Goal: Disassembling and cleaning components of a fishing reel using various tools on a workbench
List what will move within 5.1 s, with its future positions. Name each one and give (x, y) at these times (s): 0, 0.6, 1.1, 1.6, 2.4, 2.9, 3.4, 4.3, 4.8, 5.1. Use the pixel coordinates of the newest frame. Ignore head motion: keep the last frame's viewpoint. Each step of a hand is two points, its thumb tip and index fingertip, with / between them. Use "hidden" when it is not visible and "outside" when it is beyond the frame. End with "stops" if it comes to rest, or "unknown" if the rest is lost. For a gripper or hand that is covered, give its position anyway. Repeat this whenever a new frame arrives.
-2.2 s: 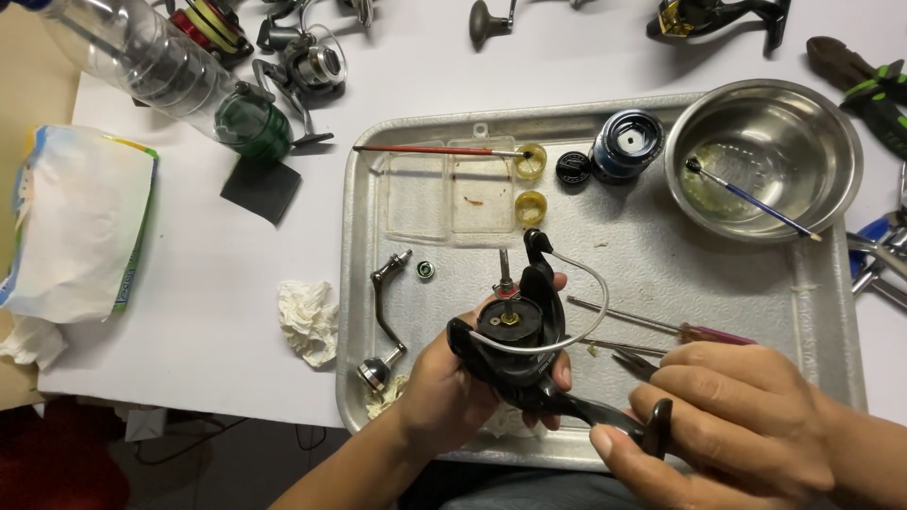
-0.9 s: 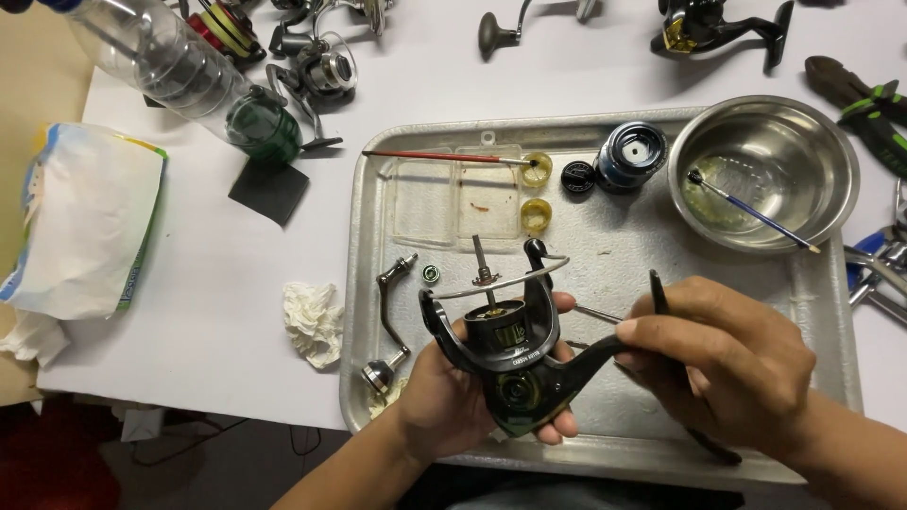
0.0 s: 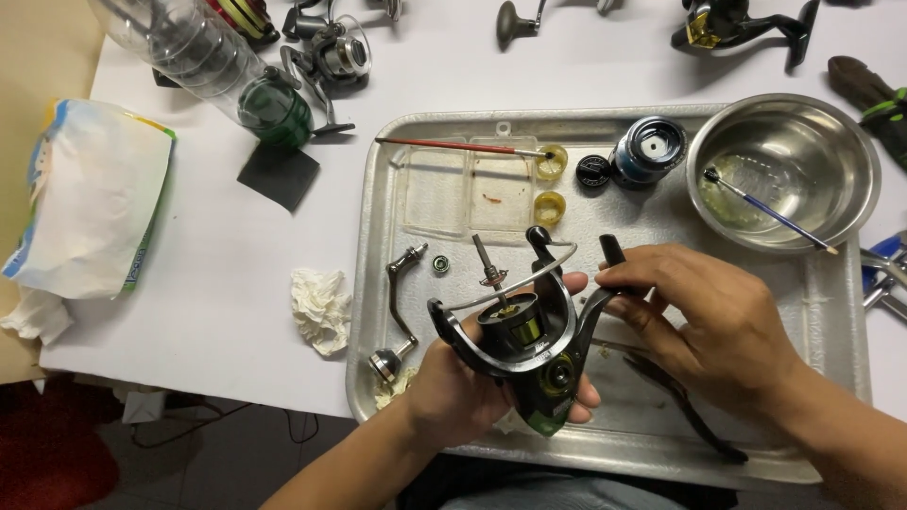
black spinning reel body with silver bail: (530, 351) (529, 352) (527, 350) (529, 350) (522, 308) (533, 314) (558, 323) stops
left hand: (476, 322)/(584, 281) (481, 323)/(582, 279) (478, 321)/(581, 280) (479, 322)/(580, 290) (526, 339)/(509, 281) (534, 352)/(518, 288) (500, 295)/(517, 274) (512, 314)/(558, 288) (503, 300)/(558, 277) (508, 294)/(535, 291)
right hand: (612, 302)/(606, 279) (614, 301)/(606, 282) (611, 303)/(608, 281) (612, 307)/(608, 282) (635, 305)/(637, 269) (647, 323)/(665, 312) (650, 289)/(651, 296) (657, 286)/(656, 291) (655, 285)/(661, 293) (655, 293)/(657, 300)

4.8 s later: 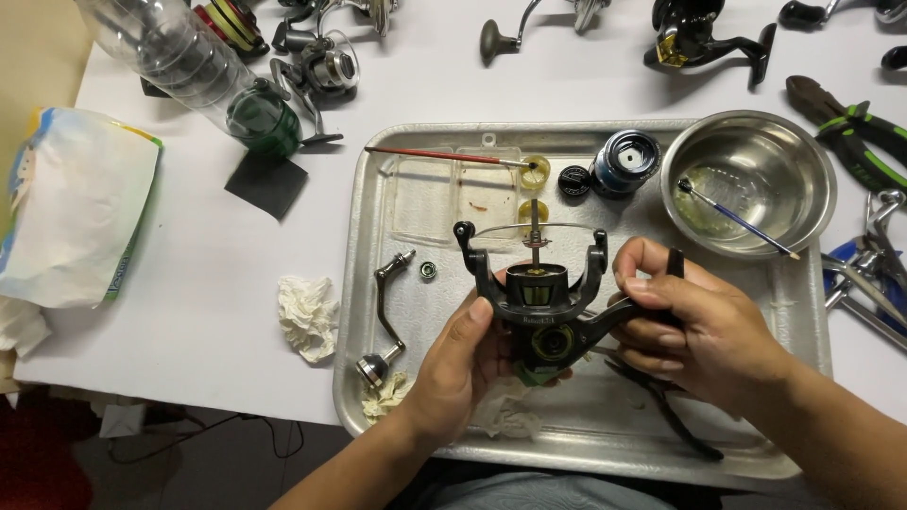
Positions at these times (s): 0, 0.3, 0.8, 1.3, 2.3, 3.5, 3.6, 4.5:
black spinning reel body with silver bail: (543, 315) (543, 322) (536, 324) (533, 327) (531, 317) (461, 347) (458, 348) (485, 353)
red-handled paintbrush: (449, 157) (449, 157) (449, 157) (449, 157) (449, 157) (432, 154) (427, 153) (704, 125)
left hand: (487, 302)/(539, 281) (491, 297)/(518, 295) (490, 338)/(520, 260) (492, 339)/(522, 260) (478, 327)/(505, 250) (478, 385)/(458, 313) (476, 384)/(455, 316) (507, 397)/(488, 317)
right hand: (629, 286)/(635, 295) (630, 295)/(632, 301) (639, 329)/(640, 322) (639, 329)/(638, 320) (634, 321)/(638, 319) (466, 161)/(483, 145) (466, 157)/(487, 140) (690, 122)/(696, 114)

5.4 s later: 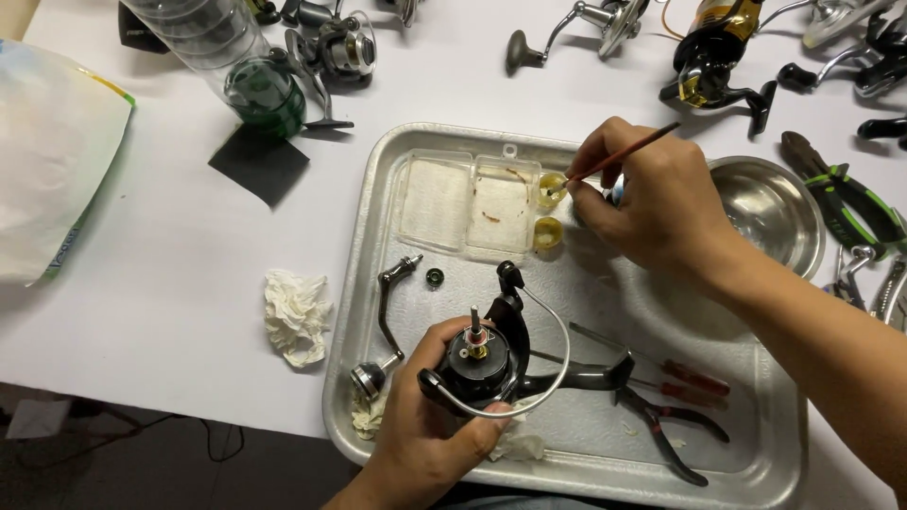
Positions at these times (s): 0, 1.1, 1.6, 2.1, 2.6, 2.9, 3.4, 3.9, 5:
black spinning reel body with silver bail: (485, 368) (537, 385) (548, 389) (546, 386) (545, 387) (547, 388) (546, 386) (540, 382) (574, 408)
red-handled paintbrush: (612, 159) (783, 413) (682, 420) (661, 405) (658, 407) (656, 413) (654, 400) (684, 421) (819, 370)
left hand: (505, 409)/(494, 332) (564, 415)/(540, 354) (584, 433)/(554, 361) (584, 429)/(553, 357) (585, 431)/(553, 359) (585, 430)/(555, 359) (579, 424)/(552, 357) (550, 408)/(523, 352) (566, 419)/(581, 375)
right hand: (580, 186)/(579, 176) (813, 423)/(829, 431) (655, 442)/(686, 446) (623, 420)/(655, 430) (619, 431)/(652, 423) (617, 420)/(646, 430) (619, 410)/(657, 420) (658, 440)/(702, 449) (669, 405)/(708, 364)

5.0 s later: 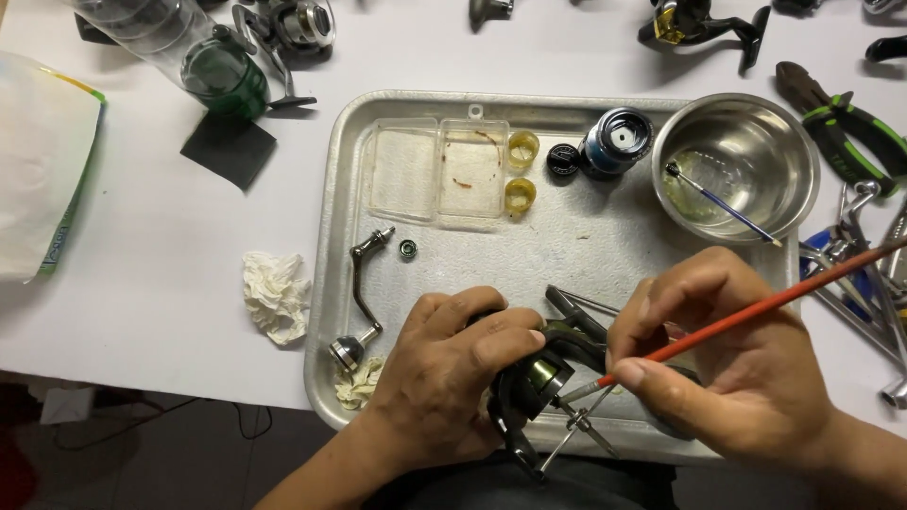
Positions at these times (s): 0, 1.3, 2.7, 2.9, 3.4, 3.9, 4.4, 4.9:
black spinning reel body with silver bail: (533, 374) (535, 370) (445, 335) (372, 331) (369, 320) (380, 304) (391, 310) (514, 310)
red-handled paintbrush: (737, 317) (730, 305) (820, 175) (592, 134) (423, 134) (425, 134) stops
left hand: (531, 385)/(534, 340) (532, 385)/(536, 341) (461, 376)/(437, 286) (374, 362)/(353, 288) (336, 321)/(386, 284) (345, 300)/(393, 275) (357, 299)/(409, 294) (453, 292)/(496, 287)
right hand: (623, 366)/(660, 320) (621, 357)/(651, 325) (773, 192)/(845, 152) (585, 139)/(594, 98) (449, 145)/(447, 125) (443, 154)/(450, 118) (548, 178)/(558, 151) (624, 275)/(617, 294)

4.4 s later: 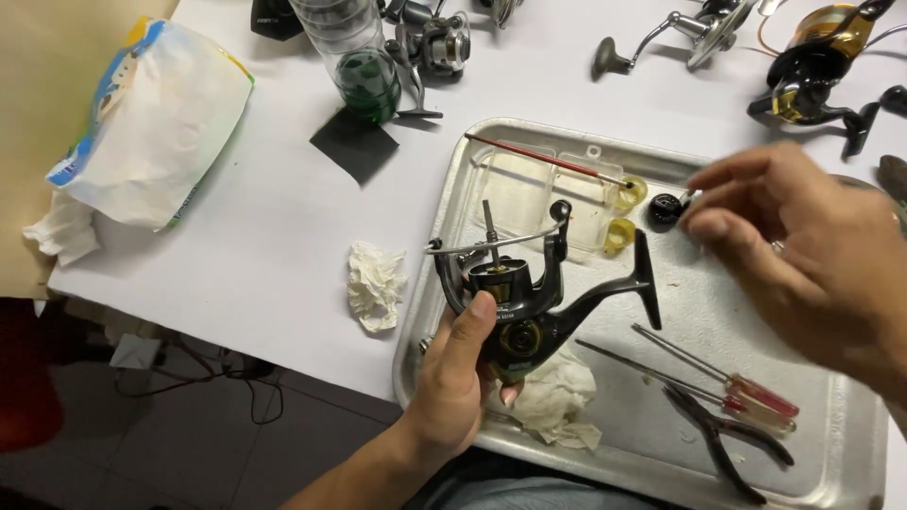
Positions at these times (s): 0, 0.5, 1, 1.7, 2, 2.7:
black spinning reel body with silver bail: (510, 312) (624, 334) (624, 353) (594, 357) (591, 354) (599, 362)
left hand: (488, 295)/(523, 301) (572, 306)/(604, 309) (571, 348)/(584, 305) (575, 368)/(570, 322) (575, 366)/(567, 324) (590, 388)/(581, 317)
right hand: (696, 217)/(693, 195) (741, 319)/(727, 337) (750, 332)/(732, 348) (688, 319)/(684, 342) (688, 317)/(682, 339) (705, 336)/(705, 354)

